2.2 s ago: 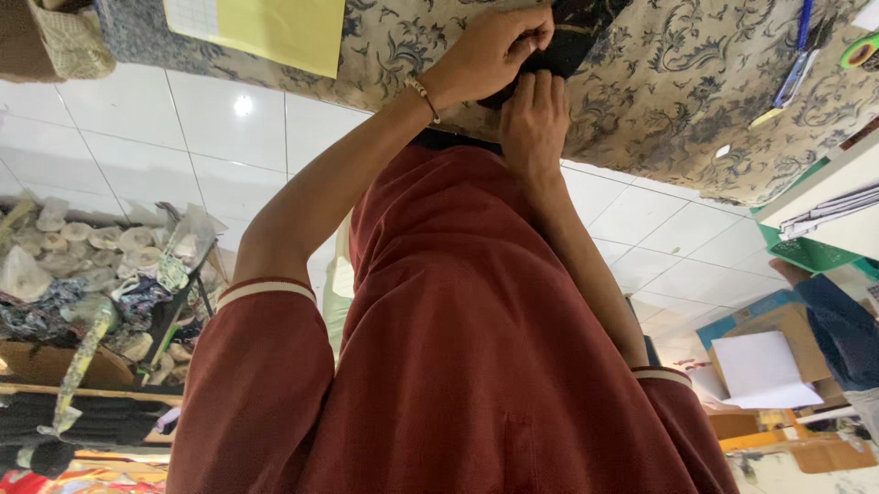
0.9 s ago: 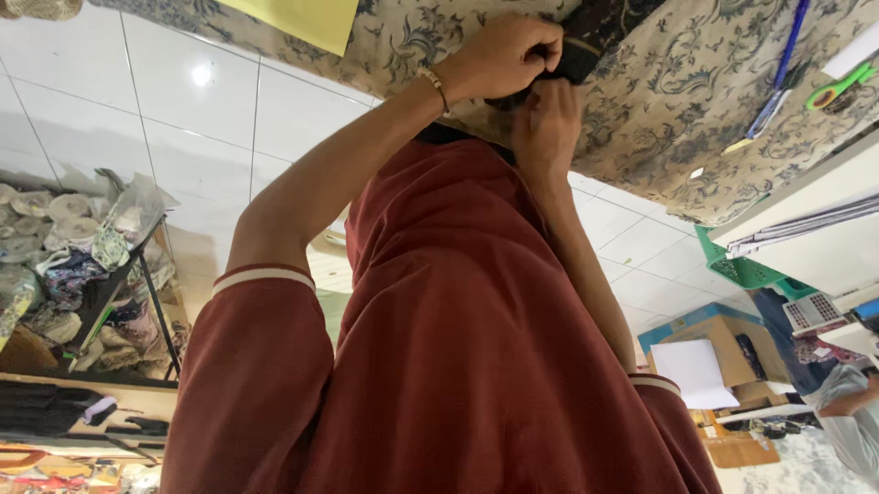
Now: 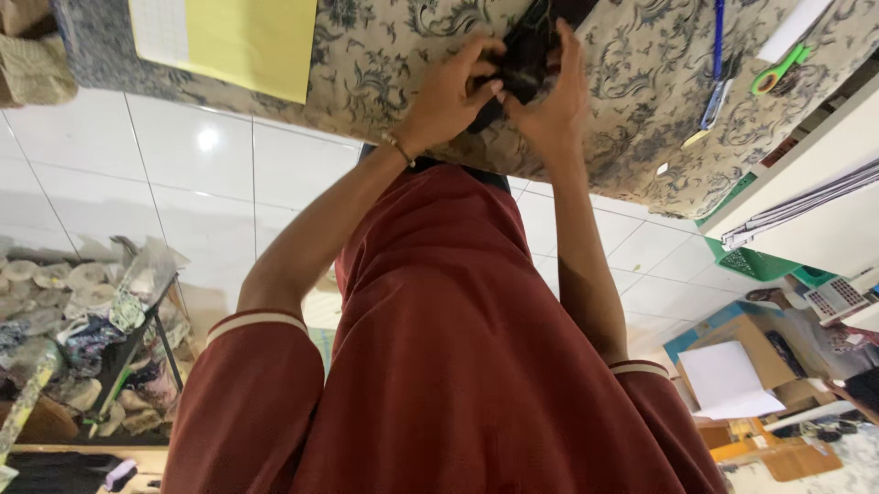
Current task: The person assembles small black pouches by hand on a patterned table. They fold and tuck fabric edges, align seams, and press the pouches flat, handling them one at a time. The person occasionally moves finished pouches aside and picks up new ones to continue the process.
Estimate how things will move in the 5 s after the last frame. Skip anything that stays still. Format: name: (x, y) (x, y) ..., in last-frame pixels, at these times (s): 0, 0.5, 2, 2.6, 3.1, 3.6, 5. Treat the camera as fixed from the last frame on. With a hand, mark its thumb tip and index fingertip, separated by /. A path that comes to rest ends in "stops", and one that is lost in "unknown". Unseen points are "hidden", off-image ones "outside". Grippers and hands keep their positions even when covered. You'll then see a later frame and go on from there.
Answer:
black patterned fabric stack with white outline: (532, 48) (537, 47) outside (605, 114) (613, 102) stops
black fabric strips with gold pattern: hidden hidden outside outside outside (489, 40) (509, 57)
left hand: (498, 83)/(501, 51) (504, 79)/(514, 57) outside (641, 29)/outside (506, 82)/(471, 39) (460, 95)/(430, 83) (491, 76)/(503, 33)
right hand: (498, 83)/(561, 21) (518, 92)/(533, 77) (610, 235)/(639, 150) (569, 172)/(547, 168) (702, 150)/(709, 147) (658, 177)/(672, 171) outside/(575, 15)

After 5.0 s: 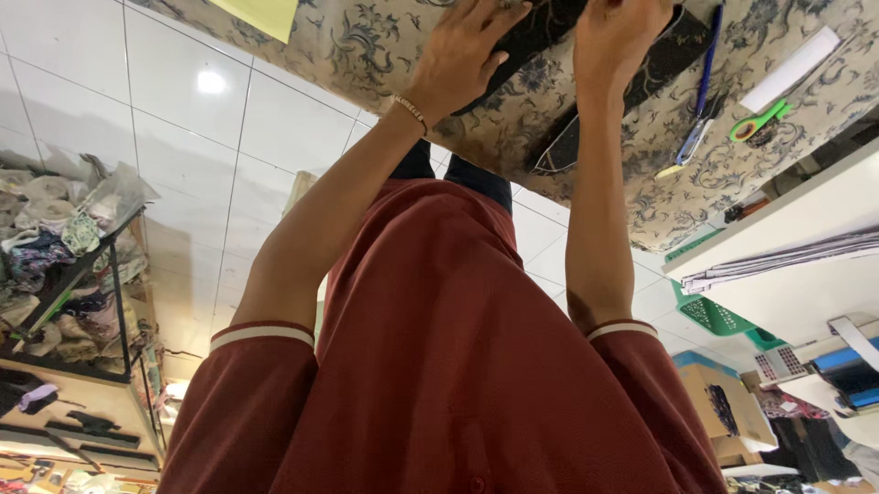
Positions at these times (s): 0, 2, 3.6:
black patterned fabric stack with white outline: (635, 85) (642, 119) (597, 111)
black fabric strips with gold pattern: (529, 34) (577, 41) outside
left hand: (507, 51)/(527, 2) (645, 22)/(613, 36) outside
right hand: outside/(606, 1) (634, 110)/(721, 87) (667, 86)/(696, 26)

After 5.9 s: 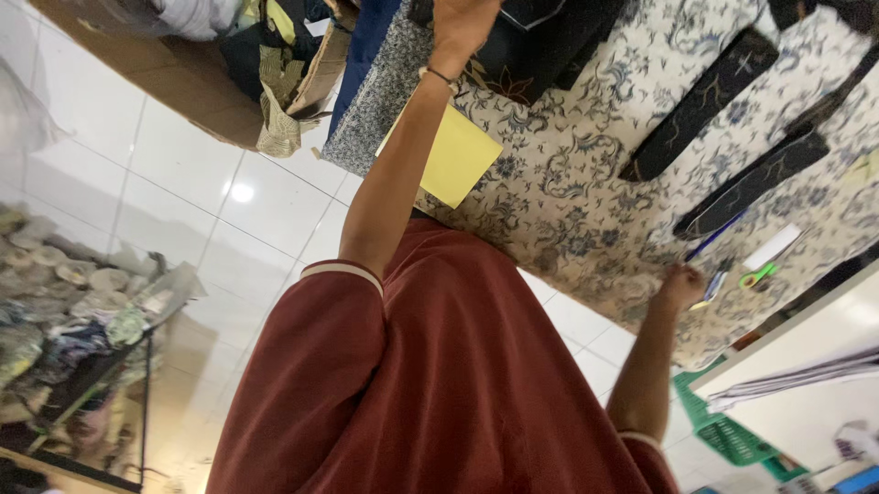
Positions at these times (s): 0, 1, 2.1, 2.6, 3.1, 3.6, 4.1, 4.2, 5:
plain black fabric stack: (588, 34) (640, 144) (621, 276) (613, 277) (614, 285) stops

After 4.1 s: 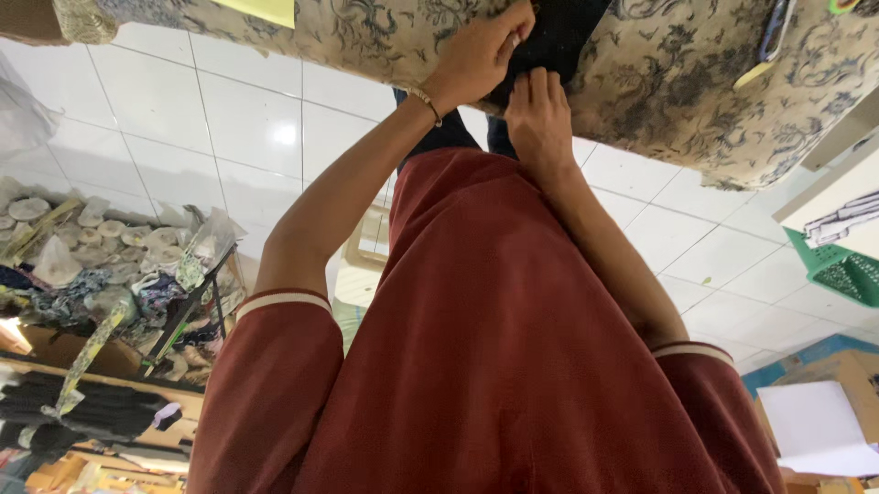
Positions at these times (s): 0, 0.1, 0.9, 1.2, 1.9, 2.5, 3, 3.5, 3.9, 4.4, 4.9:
left hand: (516, 32)/(518, 30) (513, 34)/(518, 45) (518, 26)/(518, 30) (508, 47)/(521, 51) (515, 31)/(523, 39) (534, 23)/(524, 19) (510, 51)/(528, 48) (521, 18)/(524, 25) (508, 55)/(528, 50) (540, 30)/(523, 20) (515, 36)/(525, 46)
right hand: (518, 93)/(525, 72) (522, 82)/(525, 71) (520, 89)/(528, 72) (533, 88)/(536, 81) (531, 84)/(532, 70) (519, 96)/(531, 84) (544, 75)/(546, 66) (527, 84)/(535, 66) (546, 71)/(548, 65) (515, 97)/(531, 77) (533, 81)/(539, 73)

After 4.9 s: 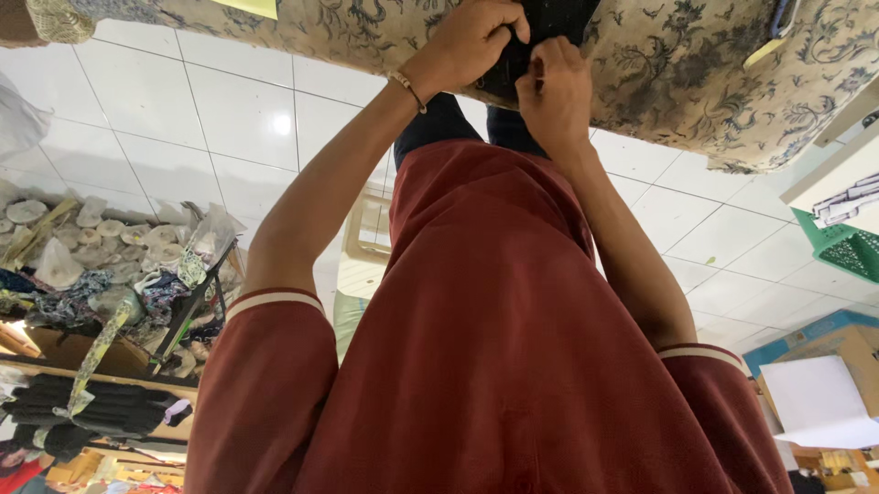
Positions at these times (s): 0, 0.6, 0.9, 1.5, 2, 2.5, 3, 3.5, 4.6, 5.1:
left hand: (508, 29)/(519, 40) (516, 14)/(517, 25) (500, 39)/(518, 46) (527, 28)/(507, 23) (504, 31)/(516, 39) (534, 14)/(514, 23) (522, 10)/(518, 9) (526, 24)/outside (530, 14)/(516, 14) (517, 26)/(514, 26)
right hand: (529, 76)/(534, 67) (523, 78)/(525, 62) (531, 79)/(534, 67) (509, 93)/(520, 77) (527, 80)/(526, 71) (518, 80)/(532, 62) (534, 74)/(534, 68) (562, 43)/(563, 45) (524, 85)/(536, 74) (540, 78)/(542, 71)

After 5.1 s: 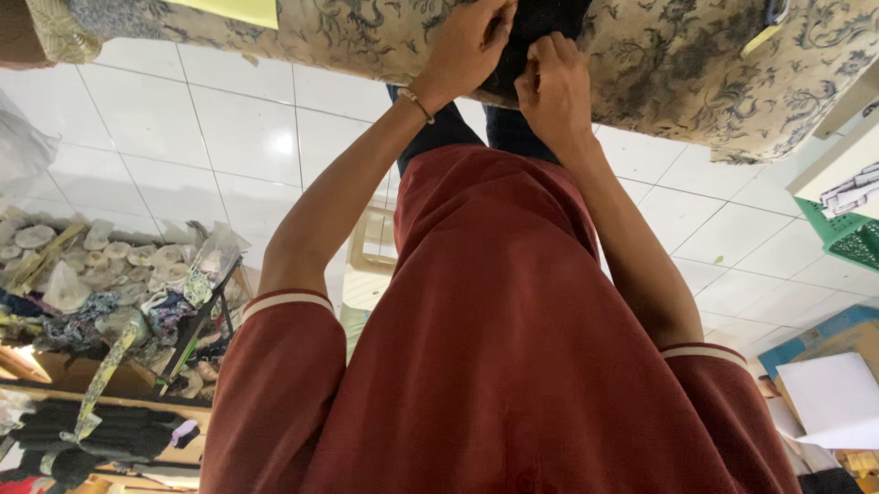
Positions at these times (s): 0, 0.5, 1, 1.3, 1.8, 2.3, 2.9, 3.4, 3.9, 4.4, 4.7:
left hand: (507, 23)/(504, 23) (513, 13)/(499, 16) (494, 36)/(511, 43) (508, 32)/(510, 11) (521, 31)/outside (524, 39)/(521, 13) (525, 42)/(520, 18) (521, 41)/(519, 30) (507, 41)/(513, 37) (505, 44)/(513, 32) (498, 42)/(507, 24)
right hand: (533, 73)/(535, 66) (514, 79)/(523, 73) (520, 83)/(522, 69) (539, 46)/(541, 43) (546, 46)/(559, 27) (547, 24)/(554, 11) (540, 22)/(539, 28) (550, 42)/(543, 53) (541, 54)/(534, 62) (538, 55)/(532, 49) (528, 57)/(528, 51)

